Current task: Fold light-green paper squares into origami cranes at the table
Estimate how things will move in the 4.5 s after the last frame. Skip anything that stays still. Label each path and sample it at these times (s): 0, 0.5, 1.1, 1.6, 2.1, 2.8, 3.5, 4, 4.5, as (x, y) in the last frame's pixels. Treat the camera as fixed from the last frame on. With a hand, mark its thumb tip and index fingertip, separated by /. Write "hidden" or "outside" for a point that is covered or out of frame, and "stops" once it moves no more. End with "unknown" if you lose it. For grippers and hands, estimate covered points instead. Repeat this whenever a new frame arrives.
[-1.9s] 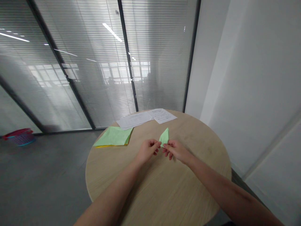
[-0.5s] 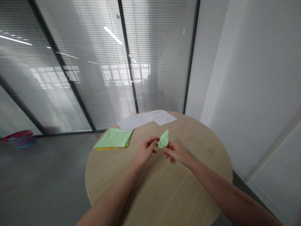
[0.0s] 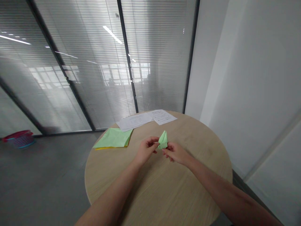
right hand: (162, 150)/(163, 151) (163, 147)/(164, 151) (164, 146)/(167, 145) (164, 145)/(162, 144) (164, 147)/(164, 144) (164, 148)/(164, 145) (164, 146)/(169, 142) (165, 146)/(167, 139) (167, 146)/(165, 146)

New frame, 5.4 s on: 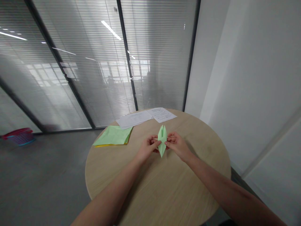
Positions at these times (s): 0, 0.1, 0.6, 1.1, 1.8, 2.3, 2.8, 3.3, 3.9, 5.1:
left hand: (162, 142)/(160, 141) (162, 142)/(161, 144) (162, 143)/(161, 146) (159, 141)/(161, 140) (161, 141)/(161, 137) (160, 141)/(159, 134) (160, 141)/(161, 141) (160, 141)/(156, 136) (161, 141)/(160, 145) (158, 140)/(158, 139)
right hand: (165, 143)/(168, 137) (165, 143)/(166, 136) (163, 143)/(166, 147) (162, 145)/(162, 144) (164, 143)/(167, 142) (164, 142)/(167, 137) (165, 142)/(165, 141) (166, 143)/(163, 143) (164, 142)/(165, 137) (162, 146)/(163, 146)

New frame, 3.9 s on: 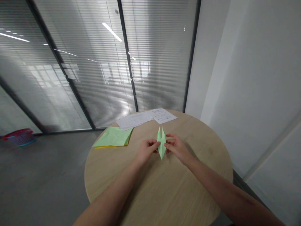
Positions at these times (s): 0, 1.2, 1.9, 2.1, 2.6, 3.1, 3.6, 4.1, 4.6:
light-green origami crane: (161, 143) (162, 146) (164, 149) (165, 151) (161, 158) (163, 153) stops
left hand: (161, 142)/(160, 147) (159, 141)/(158, 141) (161, 143)/(158, 139) (163, 144)/(163, 145) (153, 135)/(154, 137) (163, 145)/(164, 148) (158, 140)/(158, 144) (162, 147)/(162, 148) (158, 140)/(157, 143)
right hand: (164, 144)/(166, 138) (163, 148)/(163, 147) (162, 147)/(161, 147) (162, 147)/(161, 148) (159, 153)/(161, 155) (161, 149)/(160, 154) (159, 153)/(162, 159) (161, 151)/(164, 158) (160, 151)/(166, 157)

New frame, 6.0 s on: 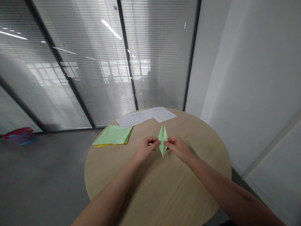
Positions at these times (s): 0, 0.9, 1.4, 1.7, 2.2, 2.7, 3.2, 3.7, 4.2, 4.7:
light-green origami crane: (163, 142) (163, 143) (164, 144) (163, 147) (162, 149) (164, 152) (165, 151) (164, 151) (162, 146) (162, 148)
left hand: (160, 142)/(160, 144) (160, 140)/(160, 143) (160, 141)/(161, 141) (160, 141)/(162, 139) (158, 139)/(159, 133) (159, 143)/(158, 143) (159, 142)/(161, 141) (159, 141)/(158, 139) (159, 139)/(159, 133) (157, 138)/(158, 140)
right hand: (163, 143)/(165, 147) (164, 142)/(162, 144) (164, 143)/(159, 144) (163, 146)/(159, 146) (162, 148)/(159, 149) (162, 149)/(159, 149) (162, 147)/(162, 147) stops

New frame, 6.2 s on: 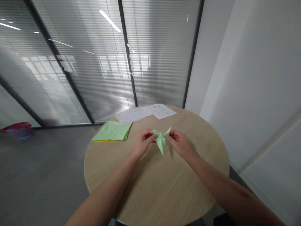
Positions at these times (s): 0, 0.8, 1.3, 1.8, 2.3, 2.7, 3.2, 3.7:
left hand: (157, 135)/(156, 136) (160, 138)/(159, 136) (159, 137)/(158, 136) (162, 140)/(161, 135) (164, 141)/(161, 146) (164, 142)/(160, 146) (164, 142)/(161, 146) (160, 137)/(160, 139)

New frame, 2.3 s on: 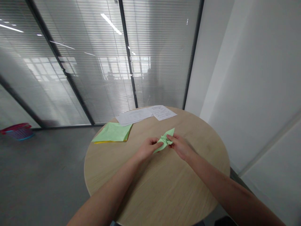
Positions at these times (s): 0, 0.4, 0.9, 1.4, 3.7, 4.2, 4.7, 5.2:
light-green origami crane: (165, 141) (166, 140) (166, 140) (160, 135) (179, 118) stops
left hand: (164, 143)/(161, 148) (164, 143)/(160, 148) (164, 143)/(161, 148) (160, 138)/(160, 141) (165, 148)/(166, 151) (159, 144)/(161, 146) (150, 136)/(151, 137) (126, 134)/(124, 133)
right hand: (167, 136)/(165, 138) (168, 136)/(167, 137) (169, 135)/(167, 136) (167, 137)/(167, 132) (185, 119)/(186, 115) (176, 130)/(176, 132) (172, 134)/(171, 134) (168, 136)/(165, 136)

